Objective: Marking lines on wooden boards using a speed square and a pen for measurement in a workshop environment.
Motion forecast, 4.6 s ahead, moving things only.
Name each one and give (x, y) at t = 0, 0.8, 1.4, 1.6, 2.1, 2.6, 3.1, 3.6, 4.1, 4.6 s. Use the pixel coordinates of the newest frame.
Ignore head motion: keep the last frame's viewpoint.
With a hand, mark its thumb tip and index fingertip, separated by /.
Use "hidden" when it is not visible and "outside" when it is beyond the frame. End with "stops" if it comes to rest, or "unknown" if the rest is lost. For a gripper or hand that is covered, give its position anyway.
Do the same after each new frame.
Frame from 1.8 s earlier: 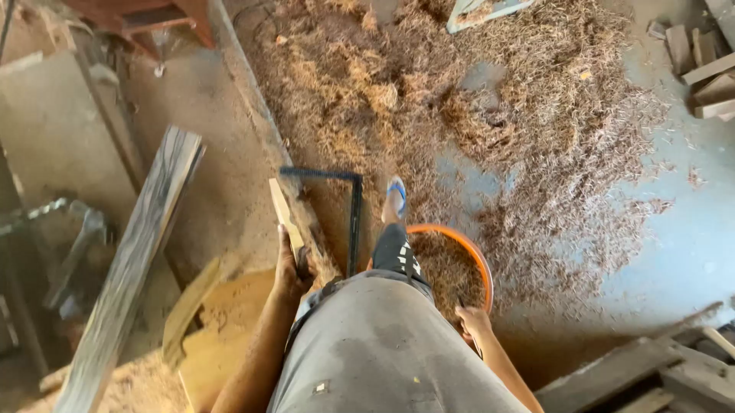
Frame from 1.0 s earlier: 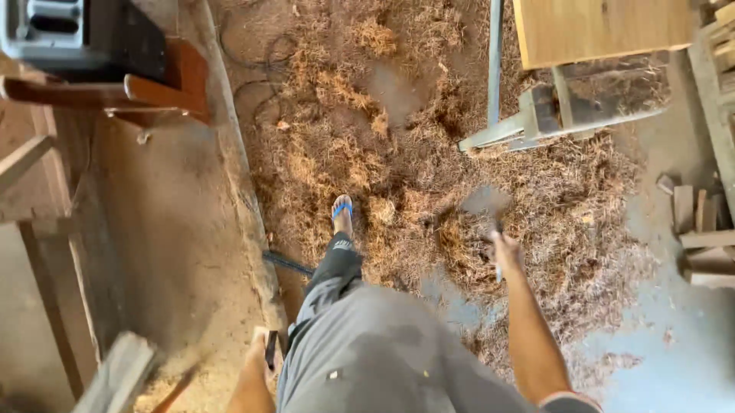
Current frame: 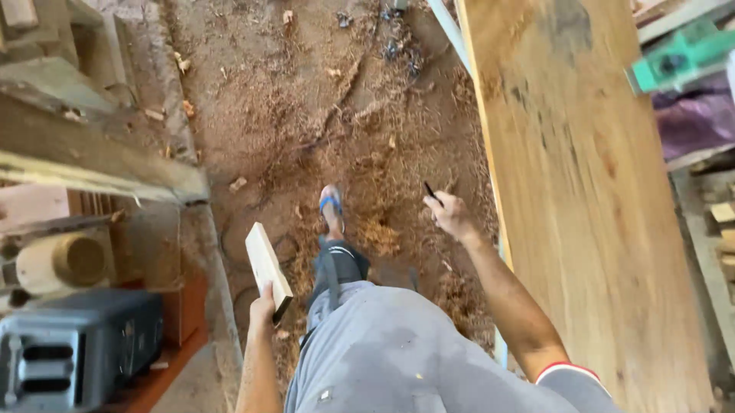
light wooden board with dark streak: (268, 268) outside outside outside outside outside outside stops
pen with black cap: (434, 195) outside outside outside outside outside outside outside outside outside
left hand: (269, 281)/(281, 297) outside outside outside outside outside outside outside outside outside
right hand: (428, 198)/(430, 208) outside outside outside outside outside outside outside outside outside

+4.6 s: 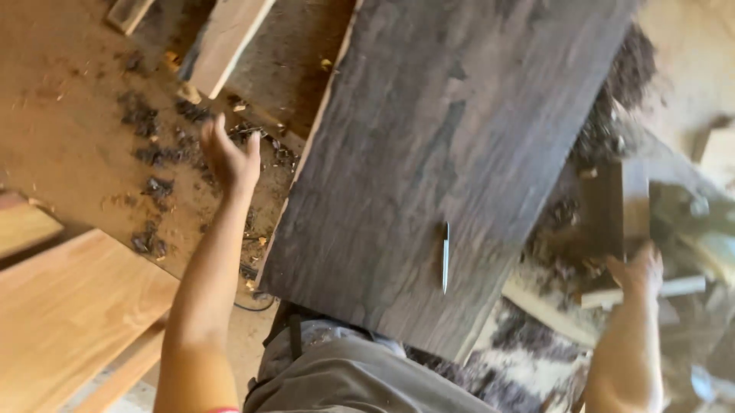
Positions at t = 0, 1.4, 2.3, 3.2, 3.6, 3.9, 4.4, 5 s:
light wooden board with dark streak: (230, 40) (240, 75) (262, 53) (214, 66) (131, 81) stops
wooden hand plane: (634, 235) (388, 101) (364, 110) (252, 64) (206, 60) (254, 134) (236, 83) (247, 82)
left hand: (255, 136)/(216, 116) (211, 61)/(240, 43) (308, 176)/(292, 175) (239, 94)/(261, 48) (259, 120)/(214, 65) (330, 206)/(289, 166) (275, 119)/(230, 78) (277, 113)/(234, 74)
right hand: (604, 257)/(643, 245) (396, 139)/(422, 124) (389, 192)/(403, 129) (316, 157)/(323, 94) (238, 97)/(213, 24) (318, 169)/(288, 136) (270, 90)/(226, 40) (283, 103)/(234, 41)

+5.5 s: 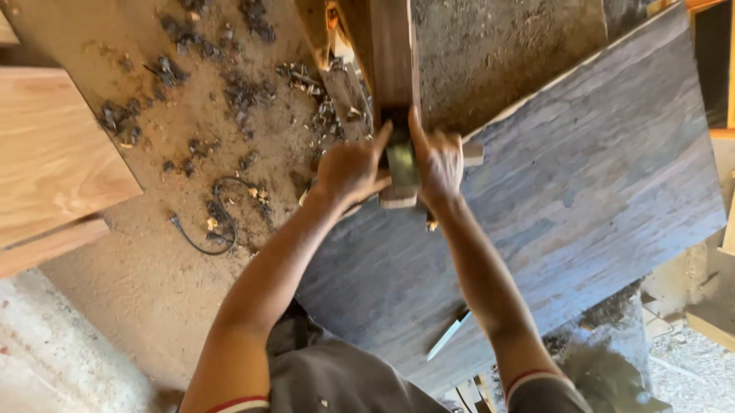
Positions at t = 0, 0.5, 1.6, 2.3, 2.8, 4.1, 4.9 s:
light wooden board with dark streak: (408, 57) (408, 57) (408, 57) (384, 57) (323, 113) outside outside
pen with black cap: (449, 333) (449, 333) (449, 333) (449, 333) (451, 313) (450, 53) outside
wooden hand plane: (396, 115) (390, 89) (436, 17) (567, 223) (567, 223) hidden hidden
left hand: (397, 183)/(385, 121) (393, 177)/(377, 108) (396, 22)/outside (391, 121)/(379, 135) (292, 160)/(286, 159) outside outside
right hand: (408, 154)/(417, 105) (411, 139)/(412, 89) (407, 49)/outside (499, 294)/(525, 306) (452, 307)/(455, 311) (414, 44)/(433, 85) outside

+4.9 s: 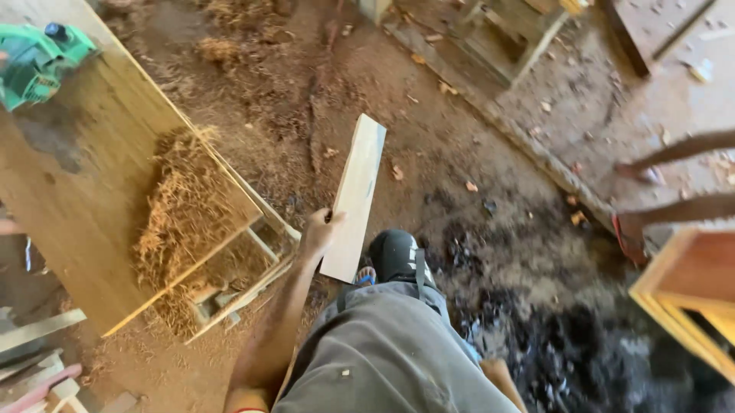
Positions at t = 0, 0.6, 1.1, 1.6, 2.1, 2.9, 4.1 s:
light wooden board with dark streak: (354, 197) (275, 35) outside outside outside outside outside
pen with black cap: (509, 257) (473, 25) outside hidden hidden hidden outside
left hand: (345, 214)/(341, 220) (277, 57)/(283, 69) outside outside outside outside outside
right hand: (476, 367)/(479, 366) (463, 35)/(477, 40) outside outside outside outside outside

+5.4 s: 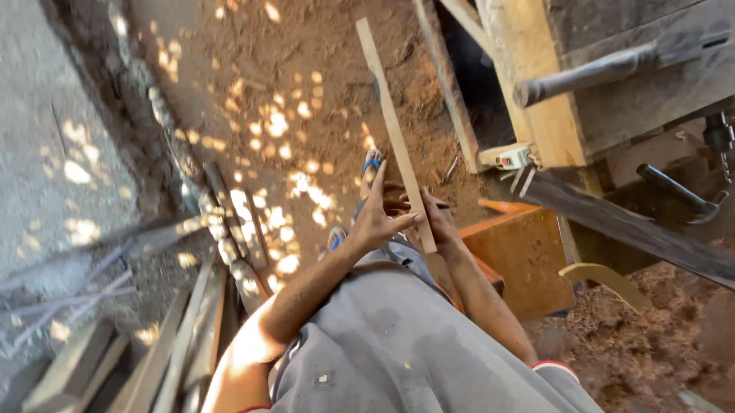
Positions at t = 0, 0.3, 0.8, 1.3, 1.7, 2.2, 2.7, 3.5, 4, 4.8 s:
light wooden board with dark streak: (396, 135) (388, 46) outside outside outside outside outside outside outside outside
pen with black cap: hidden (452, 111) outside outside outside outside (592, 38) outside outside outside
metal try square with black handle: hidden hidden outside outside outside outside (601, 14) outside outside outside
left hand: (419, 216)/(384, 161) (386, 98)/(369, 73) outside outside outside outside outside outside outside outside
right hand: (426, 186)/(404, 199) (428, 96)/(440, 94) outside outside outside outside (590, 34)/(600, 30) outside outside outside

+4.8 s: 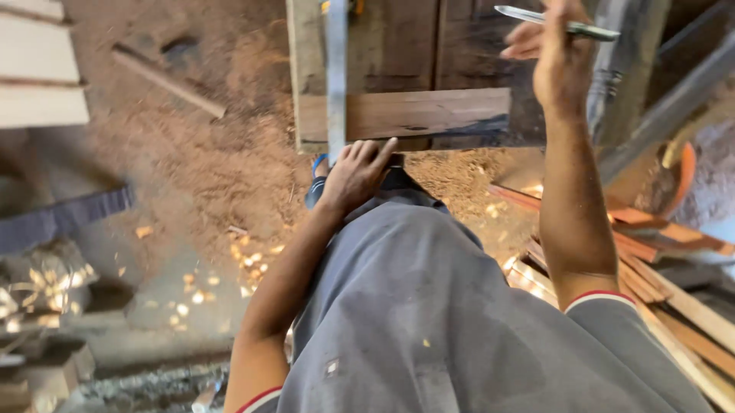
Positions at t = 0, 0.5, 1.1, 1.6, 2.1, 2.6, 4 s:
pen with black cap: (557, 23) (486, 180) (528, 143) (545, 161) (509, 145) (443, 163) (360, 77)
metal try square with black handle: (336, 86) (421, 101) (514, 116) (538, 102) (488, 85) (387, 106) (319, 98)
left hand: (384, 171)/(396, 139) (484, 178)/(479, 169) (480, 167)/(486, 151) (451, 165)/(453, 149) (473, 166)/(471, 133) (417, 155)/(415, 144) (362, 150)/(370, 131)
right hand: (558, 15)/(533, 8) (492, 154)/(466, 152) (504, 150)/(509, 143) (532, 152)/(539, 145) (482, 145)/(486, 142) (427, 153)/(417, 156) (352, 64)/(357, 69)

